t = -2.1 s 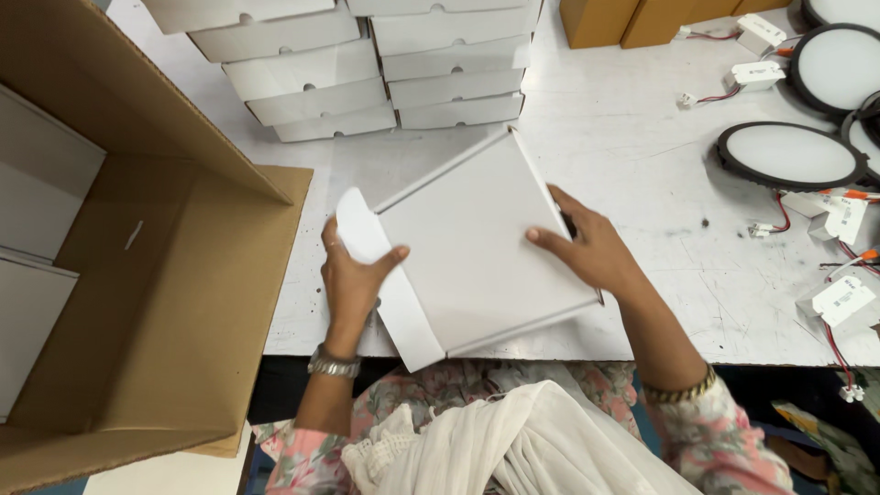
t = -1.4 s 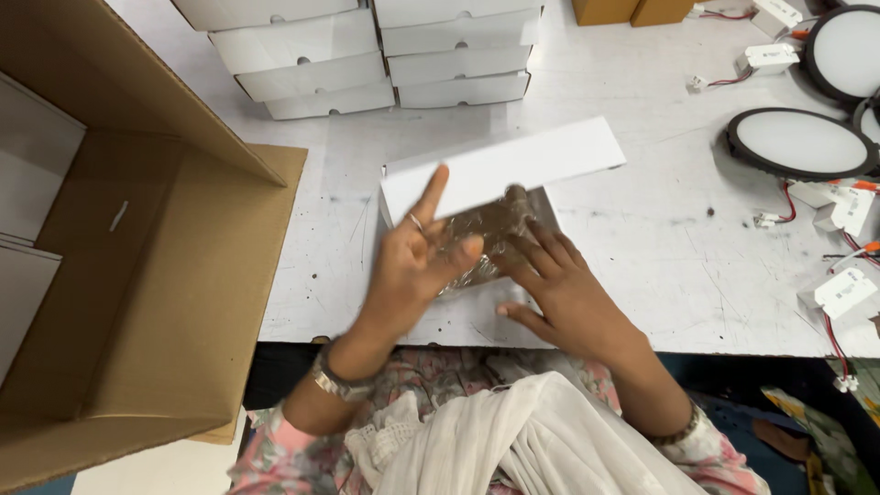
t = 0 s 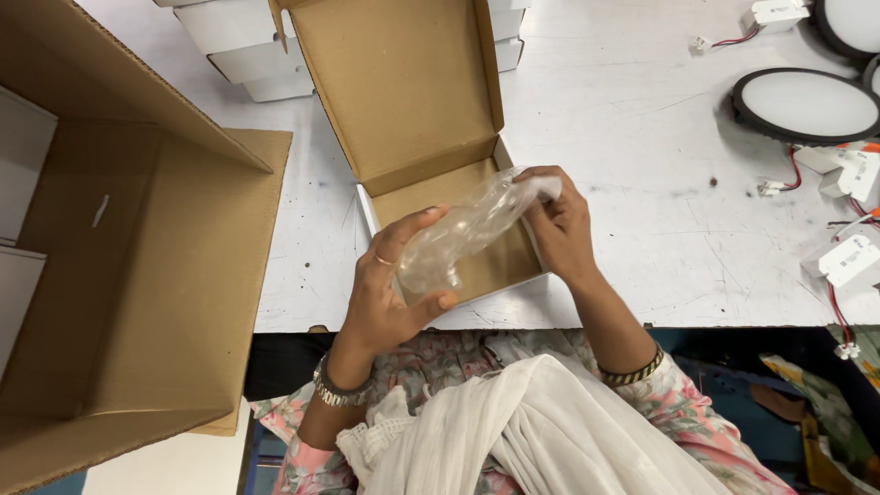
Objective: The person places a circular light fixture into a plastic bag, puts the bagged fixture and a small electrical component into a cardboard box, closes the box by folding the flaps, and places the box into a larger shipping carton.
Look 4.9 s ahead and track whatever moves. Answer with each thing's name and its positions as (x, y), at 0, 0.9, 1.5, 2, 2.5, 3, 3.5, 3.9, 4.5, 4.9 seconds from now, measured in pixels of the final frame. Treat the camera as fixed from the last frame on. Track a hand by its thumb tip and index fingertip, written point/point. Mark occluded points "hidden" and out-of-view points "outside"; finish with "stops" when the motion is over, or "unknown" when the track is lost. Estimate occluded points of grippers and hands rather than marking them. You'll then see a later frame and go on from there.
clear plastic bag: (470, 231) (475, 215) (468, 237) (417, 221) (387, 204) (396, 206) (397, 204) (498, 165) (506, 57) (490, 164)
round black-rimmed light fixture: (806, 106) (806, 106) (806, 106) (809, 96) (603, 166) (582, 186) (599, 169) (769, 173) (544, 165) (615, 161)
small white LED driver with wires: (820, 158) (820, 158) (820, 158) (726, 193) (658, 218) (650, 222) (613, 211) (572, 199) hidden hidden
left hand: (458, 295)/(433, 215) (468, 255)/(469, 240) (412, 292)/(426, 270) (401, 306)/(388, 240) (383, 281)/(359, 231) (393, 282)/(373, 235) (397, 278)/(374, 235) (477, 239)/(462, 189) (468, 204)/(477, 181) (489, 244)/(484, 204)
right hand: (522, 195)/(517, 186) (495, 243)/(489, 214) (542, 263)/(533, 231) (815, 100)/outside (654, 152)/(683, 133) (646, 162)/(627, 162) (653, 152)/(637, 155) (707, 160)/(685, 134) (585, 235)/(601, 178) (631, 211)/(619, 180)

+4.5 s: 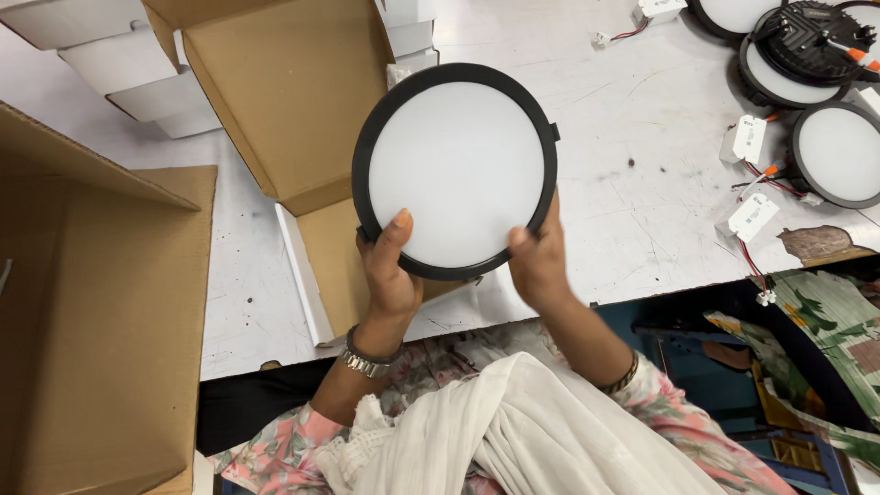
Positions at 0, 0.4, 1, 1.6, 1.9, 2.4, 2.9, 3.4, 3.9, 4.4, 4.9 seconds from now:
clear plastic bag: (410, 69) (412, 175) (387, 176) (364, 169) (363, 165) (345, 181) (334, 205) (341, 190) (379, 186) (394, 199) (415, 190)
round black-rimmed light fixture: (455, 172) (530, 158) (479, 305) (437, 329) (415, 295) (394, 306) (402, 273) (343, 257) (374, 233) (357, 219) (434, 168)
left hand: (400, 217)/(408, 192) (426, 253)/(418, 214) (402, 265)/(399, 208) (326, 260)/(335, 243) (351, 280)/(335, 196) (308, 280)/(357, 220) (354, 291)/(389, 245) (430, 285)/(429, 236) (384, 257)/(381, 231) (476, 254)/(505, 222) (332, 266)/(291, 232)
right hand: (517, 230)/(526, 173) (558, 200)/(545, 172) (523, 242)/(470, 220) (496, 253)/(462, 222) (491, 227)/(457, 207) (476, 219)/(444, 213) (476, 209)/(457, 213) (451, 233)/(446, 208) (458, 246)/(475, 204) (437, 245)/(463, 182) (464, 247)/(507, 178)

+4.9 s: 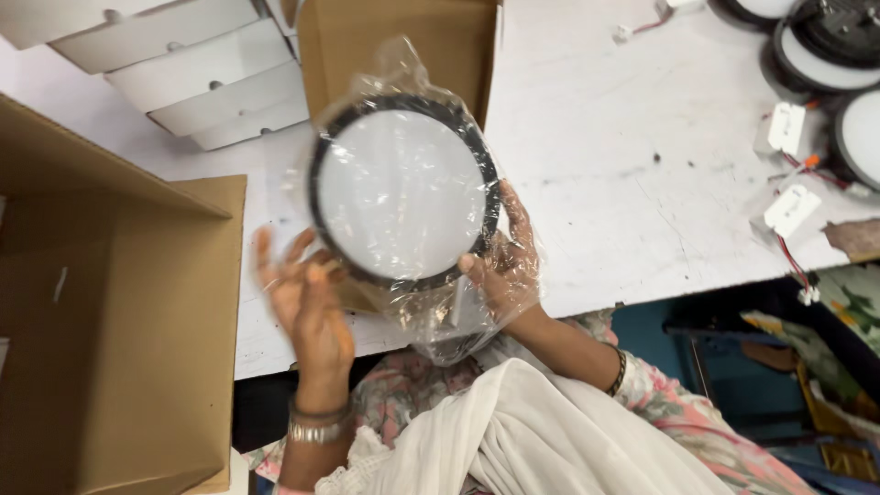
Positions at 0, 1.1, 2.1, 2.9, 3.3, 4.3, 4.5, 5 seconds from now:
clear plastic bag: (410, 203) (520, 193) (420, 254) (432, 273) (432, 278) (428, 290) (430, 290) (424, 284)
round black-rimmed light fixture: (403, 193) (525, 200) (419, 255) (427, 271) (428, 277) (425, 289) (427, 289) (422, 283)
small white LED driver with wires: hidden (465, 264) (527, 189) (518, 191) (536, 169) (394, 217) (395, 215) (397, 209)
left hand: (333, 282)/(293, 251) (480, 333)/(467, 296) (479, 322)/(476, 323) (424, 255)/(401, 222) (438, 255)/(396, 216) (391, 239)/(369, 219) (394, 239)/(377, 245) (398, 238)/(383, 221)
right hand: (459, 257)/(502, 186) (558, 193)/(500, 194) (425, 215)/(438, 185) (514, 187)/(535, 157) (528, 183)/(562, 144) (416, 223)/(390, 193) (420, 217)/(398, 206) (427, 194)/(407, 181)

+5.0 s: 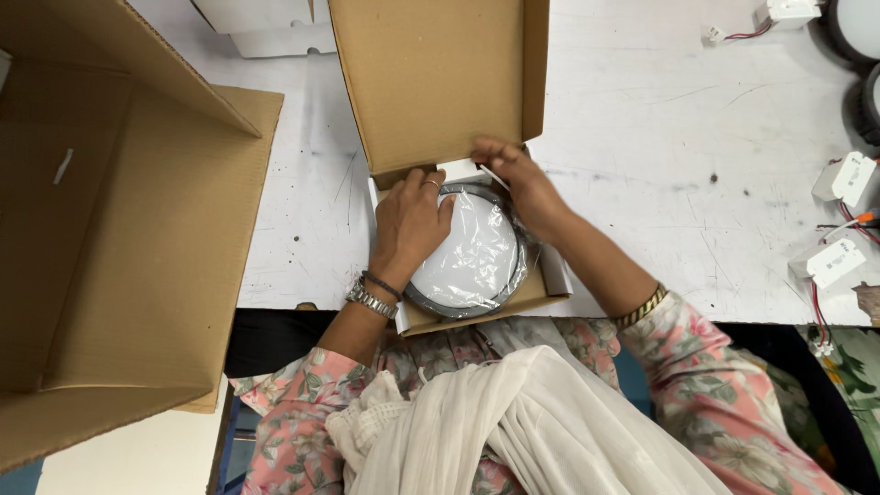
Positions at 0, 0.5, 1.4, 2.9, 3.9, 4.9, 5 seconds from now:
white cardboard box: (457, 179) (457, 179) (473, 256) (531, 165) (530, 172) (523, 165) (525, 182)
left hand: (452, 198)/(441, 176) (349, 35)/outside (425, 338)/(416, 274) (474, 219)/(431, 149) (481, 215)/(445, 133) (485, 227)/(457, 164) (486, 246)/(462, 185)
right hand: (494, 161)/(476, 142) (596, 7)/outside (550, 345)/(551, 274) (702, 166)/(773, 118) (633, 89)/(655, 41) (596, 195)/(614, 80) (596, 215)/(631, 91)

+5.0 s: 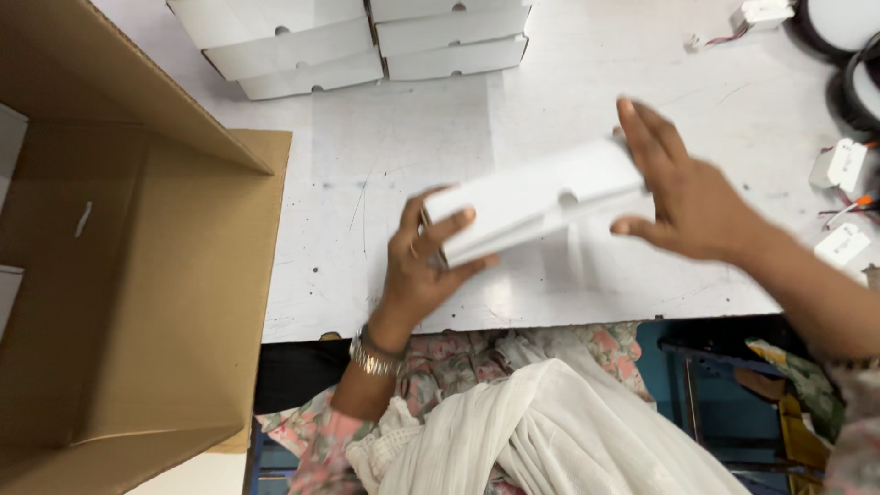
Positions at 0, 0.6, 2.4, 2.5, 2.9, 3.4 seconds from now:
white cardboard box: (533, 203) (564, 269) hidden hidden hidden outside
left hand: (498, 263)/(471, 206) (510, 350)/(536, 346) unknown
right hand: (604, 225)/(627, 104) (667, 273)/(639, 230) unknown

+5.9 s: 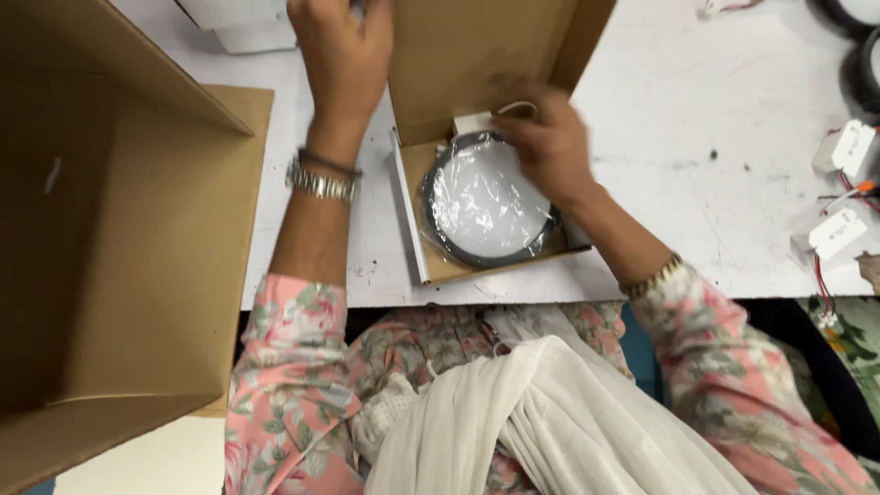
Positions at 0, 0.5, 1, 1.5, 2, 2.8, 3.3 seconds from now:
white cardboard box: (484, 151) (503, 211) (516, 246) (522, 110) (557, 110) (526, 119) (525, 121)
left hand: (377, 1)/(362, 7) (442, 296)/(444, 246) (412, 328)/(437, 281) (476, 149)/(428, 65) (474, 160)/(432, 74) (471, 164)/(439, 82) (461, 169)/(421, 81)
right hand: (506, 133)/(500, 122) (613, 263)/(575, 222) (574, 334)/(620, 282) (517, 103)/(551, 29) (406, 131)/(398, 116) (653, 17)/(646, 20) (654, 29)/(650, 32)

